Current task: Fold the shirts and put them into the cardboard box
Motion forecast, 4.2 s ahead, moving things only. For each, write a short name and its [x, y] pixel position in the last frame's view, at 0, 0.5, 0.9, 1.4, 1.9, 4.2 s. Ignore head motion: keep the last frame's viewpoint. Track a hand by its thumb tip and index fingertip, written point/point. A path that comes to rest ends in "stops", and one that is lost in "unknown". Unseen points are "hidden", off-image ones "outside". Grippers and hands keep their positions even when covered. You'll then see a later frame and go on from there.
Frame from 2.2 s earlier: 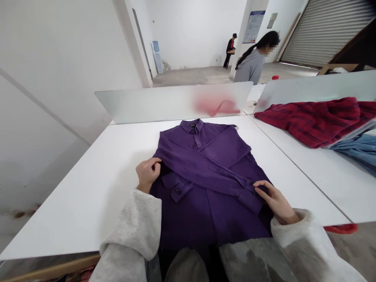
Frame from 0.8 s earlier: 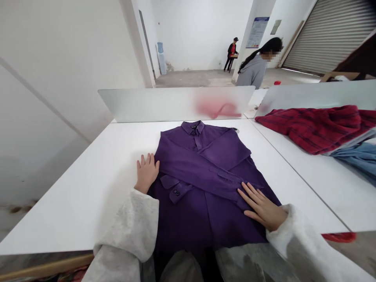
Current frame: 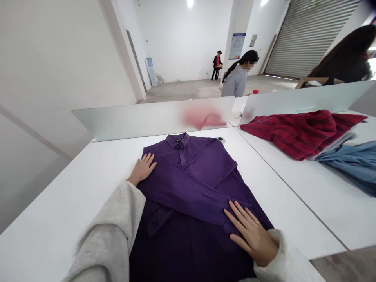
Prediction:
purple button-up shirt: [188, 204] [187, 200] [187, 199] [187, 199] [192, 209] [186, 220]
left hand: [155, 163]/[155, 156] [176, 184]/[181, 173] [161, 169]/[163, 161] [146, 166]/[142, 157] [147, 222]/[144, 203] outside
right hand: [230, 234]/[224, 210] [229, 232]/[224, 208] [227, 232]/[223, 207] [227, 232]/[222, 207] [231, 228]/[224, 209] outside

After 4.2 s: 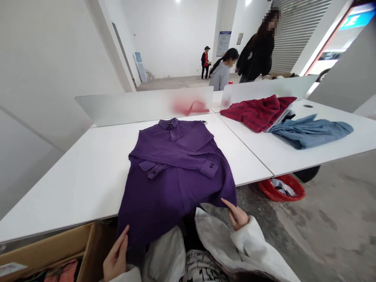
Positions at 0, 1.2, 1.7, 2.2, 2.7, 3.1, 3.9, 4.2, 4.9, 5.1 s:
purple button-up shirt: [175, 171] [180, 182] [184, 198] [177, 169] [177, 160] [177, 162] [175, 163] [174, 163] [175, 160] [173, 160]
left hand: [128, 236]/[126, 225] [125, 261]/[139, 242] outside [115, 169]/[121, 170] [144, 147]/[141, 145] [138, 152]/[134, 152] [153, 143]/[150, 144] [164, 136]/[162, 141] [169, 128]/[169, 129] [165, 129]/[164, 129]
right hand: [230, 210]/[221, 202] [255, 213]/[243, 210] [260, 237]/[254, 243] [241, 154]/[233, 157] [200, 133]/[200, 133] [201, 134]/[200, 133] [193, 136]/[197, 135] [181, 136]/[185, 137] [179, 127]/[178, 128] [179, 130]/[179, 130]

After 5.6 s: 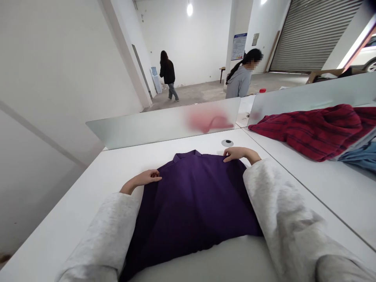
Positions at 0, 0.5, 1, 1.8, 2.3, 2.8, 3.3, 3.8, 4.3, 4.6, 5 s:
purple button-up shirt: [194, 202] [195, 201] [196, 198] [196, 199] [195, 198] [196, 197] [193, 194] [190, 195] [188, 182] [192, 182] [192, 187]
left hand: [163, 177]/[157, 179] [159, 184]/[157, 184] [147, 168]/[147, 168] [145, 166]/[142, 158] [196, 198]/[195, 186] [166, 179]/[162, 169] [164, 179]/[161, 170] [168, 190]/[170, 174] [196, 200]/[194, 184] [176, 193]/[172, 180] [166, 188]/[160, 178]
right hand: [223, 161]/[223, 158] [231, 160]/[231, 158] [233, 151]/[234, 151] [233, 153]/[231, 147] [195, 193]/[186, 183] [217, 165]/[216, 156] [213, 172]/[211, 161] [192, 240]/[184, 212] [193, 205]/[187, 191] [218, 191]/[214, 178] [234, 179]/[231, 167]

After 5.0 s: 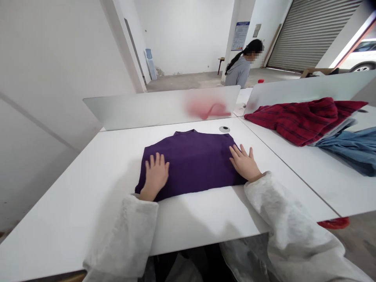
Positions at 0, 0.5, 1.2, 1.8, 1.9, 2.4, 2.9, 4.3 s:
left hand: [169, 163]/[163, 155] [186, 157]/[185, 149] [155, 154]/[148, 150] [185, 148]/[183, 141] [184, 147]/[183, 141] [172, 145]/[166, 139] [152, 146]/[147, 143] [250, 184]/[247, 167]
right hand: [230, 157]/[228, 147] [189, 155]/[186, 148] [226, 142]/[230, 136] [185, 147]/[184, 141] [185, 145]/[184, 141] [201, 140]/[201, 134] [227, 136]/[227, 132] [227, 141]/[225, 132]

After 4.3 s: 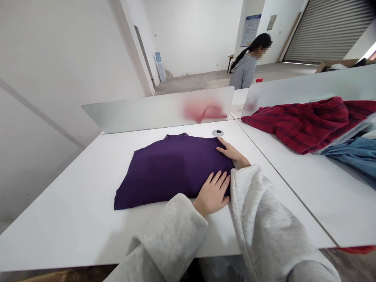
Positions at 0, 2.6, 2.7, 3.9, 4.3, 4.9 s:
purple button-up shirt: [179, 168] [156, 172] [148, 174] [151, 175] [146, 175] [149, 180]
left hand: [231, 197]/[230, 178] [169, 158]/[173, 152] [146, 165]/[153, 160] unknown
right hand: [217, 148]/[216, 137] [173, 120]/[173, 117] [165, 124]/[165, 119] [161, 165]/[161, 159] [163, 169]/[159, 165] [163, 169]/[161, 162]

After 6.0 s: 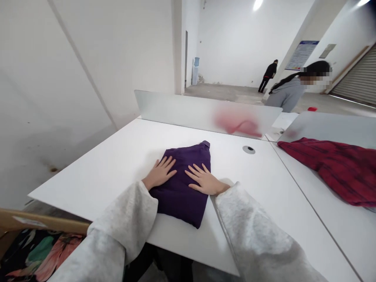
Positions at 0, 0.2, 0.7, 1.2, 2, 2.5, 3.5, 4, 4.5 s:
purple button-up shirt: [182, 182] [177, 180] [176, 179] [179, 178] [184, 181] [187, 187] outside outside outside
left hand: [174, 172]/[175, 165] [161, 167]/[160, 164] [200, 213]/[199, 193] [200, 217]/[201, 201] [179, 155]/[171, 150] [184, 152]/[182, 153] unknown
right hand: [188, 186]/[184, 171] [188, 186]/[184, 171] [191, 190]/[179, 180] [202, 168]/[200, 157] [204, 163]/[206, 161] [199, 160]/[198, 158] outside outside outside

